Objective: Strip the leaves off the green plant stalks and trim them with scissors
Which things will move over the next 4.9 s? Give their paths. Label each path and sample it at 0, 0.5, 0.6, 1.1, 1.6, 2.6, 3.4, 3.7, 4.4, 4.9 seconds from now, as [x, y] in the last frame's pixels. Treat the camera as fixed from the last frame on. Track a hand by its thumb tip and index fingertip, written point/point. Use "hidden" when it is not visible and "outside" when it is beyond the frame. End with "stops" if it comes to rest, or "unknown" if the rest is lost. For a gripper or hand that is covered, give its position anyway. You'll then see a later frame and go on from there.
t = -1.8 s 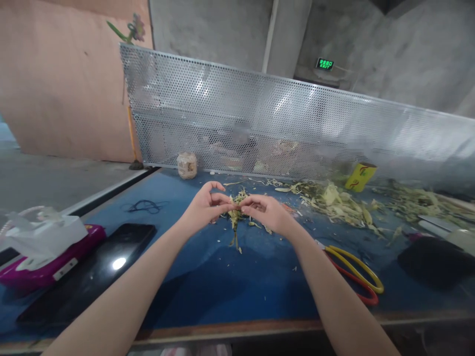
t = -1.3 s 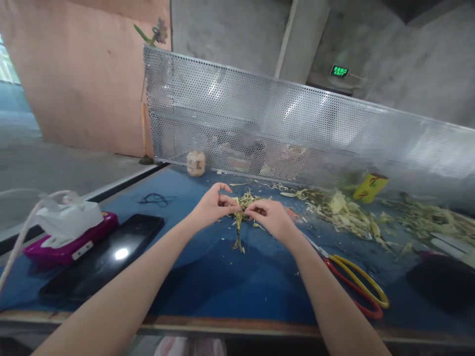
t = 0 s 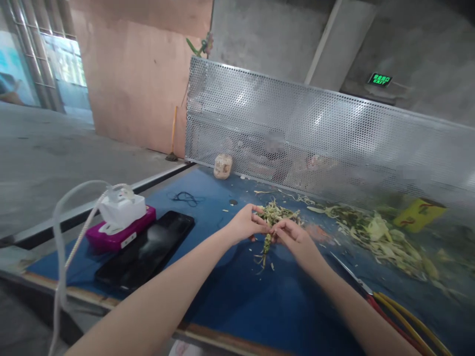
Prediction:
left hand: [273, 230]/[262, 214] [275, 234]/[269, 214] [275, 235]/[276, 215] [271, 242]/[281, 216] [270, 240]/[276, 211] [274, 229]/[267, 207] [276, 231]/[271, 200] [276, 228]/[265, 198] [276, 231]/[272, 202] [275, 236]/[276, 206]
right hand: [274, 228]/[275, 234] [276, 234]/[281, 238] [275, 234]/[281, 238] [276, 239]/[279, 240] [274, 236]/[276, 242] [272, 236]/[276, 239] [272, 235]/[277, 237] [274, 234]/[279, 236] [269, 240]/[271, 243] [269, 243]/[268, 243]

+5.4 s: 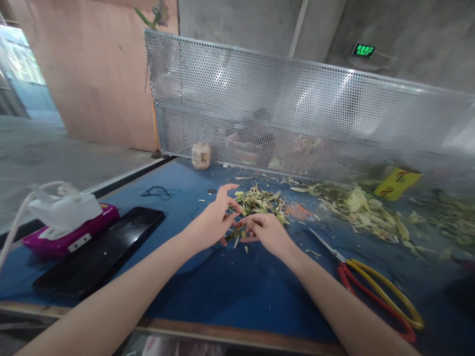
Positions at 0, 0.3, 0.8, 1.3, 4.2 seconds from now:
leafy green plant stalk: [238, 232] [238, 232] [235, 231] [242, 221] [249, 213]
left hand: [239, 215]/[238, 187] [240, 223]/[244, 187] [231, 231]/[240, 203] [239, 217]/[241, 195] [224, 215]/[219, 195]
right hand: [242, 222]/[242, 228] [239, 220]/[245, 229] [253, 215]/[245, 218] [245, 225]/[242, 222] [242, 221]/[257, 215]

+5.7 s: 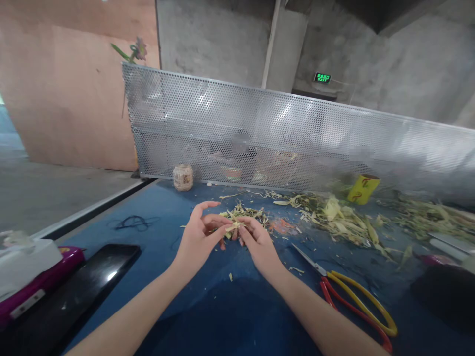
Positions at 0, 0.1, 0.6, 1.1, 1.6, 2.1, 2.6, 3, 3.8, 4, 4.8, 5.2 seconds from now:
leafy green plant stalk: [235, 227] [233, 228] [232, 230] [230, 233] [233, 230] [233, 230] [229, 237] [238, 238] [233, 242] [234, 242] [192, 204] [194, 207]
left hand: [232, 224]/[218, 206] [232, 224]/[218, 207] [230, 229]/[224, 210] [228, 232]/[221, 207] [229, 231]/[225, 209] [229, 230]/[207, 188] [230, 240]/[221, 193] [229, 235]/[226, 206] [221, 243]/[230, 203] [219, 242]/[227, 201] [182, 211]/[173, 185] [185, 213]/[180, 188]
right hand: [239, 225]/[235, 223] [238, 227]/[234, 223] [235, 233]/[232, 228] [234, 233]/[231, 227] [235, 232]/[232, 227] [237, 231]/[233, 229] [232, 240]/[230, 239] [235, 241]/[231, 241] [234, 244]/[229, 243] [233, 244]/[229, 241] [208, 247]/[201, 237] [207, 243]/[201, 234]

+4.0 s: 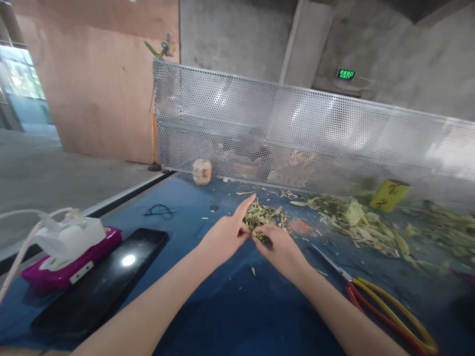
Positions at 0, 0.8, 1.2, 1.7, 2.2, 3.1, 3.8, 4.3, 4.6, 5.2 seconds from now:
leafy green plant stalk: [259, 236] [219, 196] [220, 199] [234, 214] [242, 220] [253, 222] [249, 215] [244, 213] stops
left hand: [245, 235]/[253, 196] [210, 202]/[202, 176] [212, 204]/[208, 180] [229, 213]/[222, 193] [236, 226]/[238, 200] [250, 225]/[252, 202] [239, 212]/[235, 204] [236, 210]/[232, 201] [239, 212]/[231, 197] [237, 210]/[222, 198]
right hand: [256, 238]/[252, 235] [230, 239]/[223, 229] [230, 235]/[223, 226] [237, 224]/[240, 215] [247, 216]/[246, 207] [252, 223]/[251, 215] [255, 232]/[247, 204] [236, 221]/[243, 211] [241, 214]/[236, 224] [241, 215]/[238, 227]

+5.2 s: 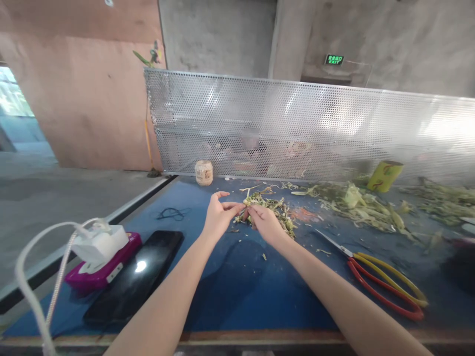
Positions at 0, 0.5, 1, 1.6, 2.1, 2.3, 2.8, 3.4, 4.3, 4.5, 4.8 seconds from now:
leafy green plant stalk: [248, 205] [251, 205] [255, 208] [255, 208] [247, 192] [246, 204] [254, 210] [278, 215] [245, 207] [244, 208] [246, 205]
left hand: [244, 204]/[229, 194] [248, 206]/[232, 194] [250, 208]/[239, 194] [249, 207]/[238, 191] [239, 201]/[226, 190] [240, 206]/[233, 193] [253, 217]/[254, 200] [269, 217]/[253, 194] [245, 206]/[229, 199] [242, 207]/[230, 200] [246, 210]/[236, 204]
right hand: [248, 208]/[246, 219] [248, 210]/[248, 222] [257, 210]/[257, 213] [260, 214]/[255, 219] [258, 215]/[259, 221] [257, 222]/[257, 225] [259, 211]/[258, 220] [275, 201]/[274, 205] [253, 218]/[245, 219] [252, 217]/[247, 220] [255, 214]/[247, 219]

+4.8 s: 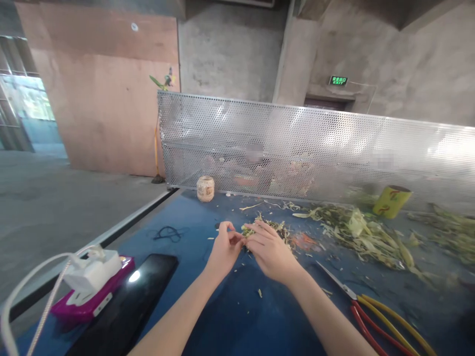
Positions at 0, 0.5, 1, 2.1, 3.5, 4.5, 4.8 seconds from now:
leafy green plant stalk: [246, 234] [252, 236] [255, 238] [252, 240] [253, 241] [258, 242] [258, 242]
left hand: [245, 239]/[235, 233] [253, 245]/[248, 237] [249, 244]/[251, 229] [246, 244]/[254, 231] [251, 244]/[238, 208] [255, 246]/[245, 216] [256, 248]/[248, 218]
right hand: [254, 247]/[246, 251] [256, 238]/[253, 247] [261, 230]/[262, 238] [253, 241]/[259, 253] [255, 240]/[259, 250] [259, 242]/[263, 244] [258, 241]/[265, 242]

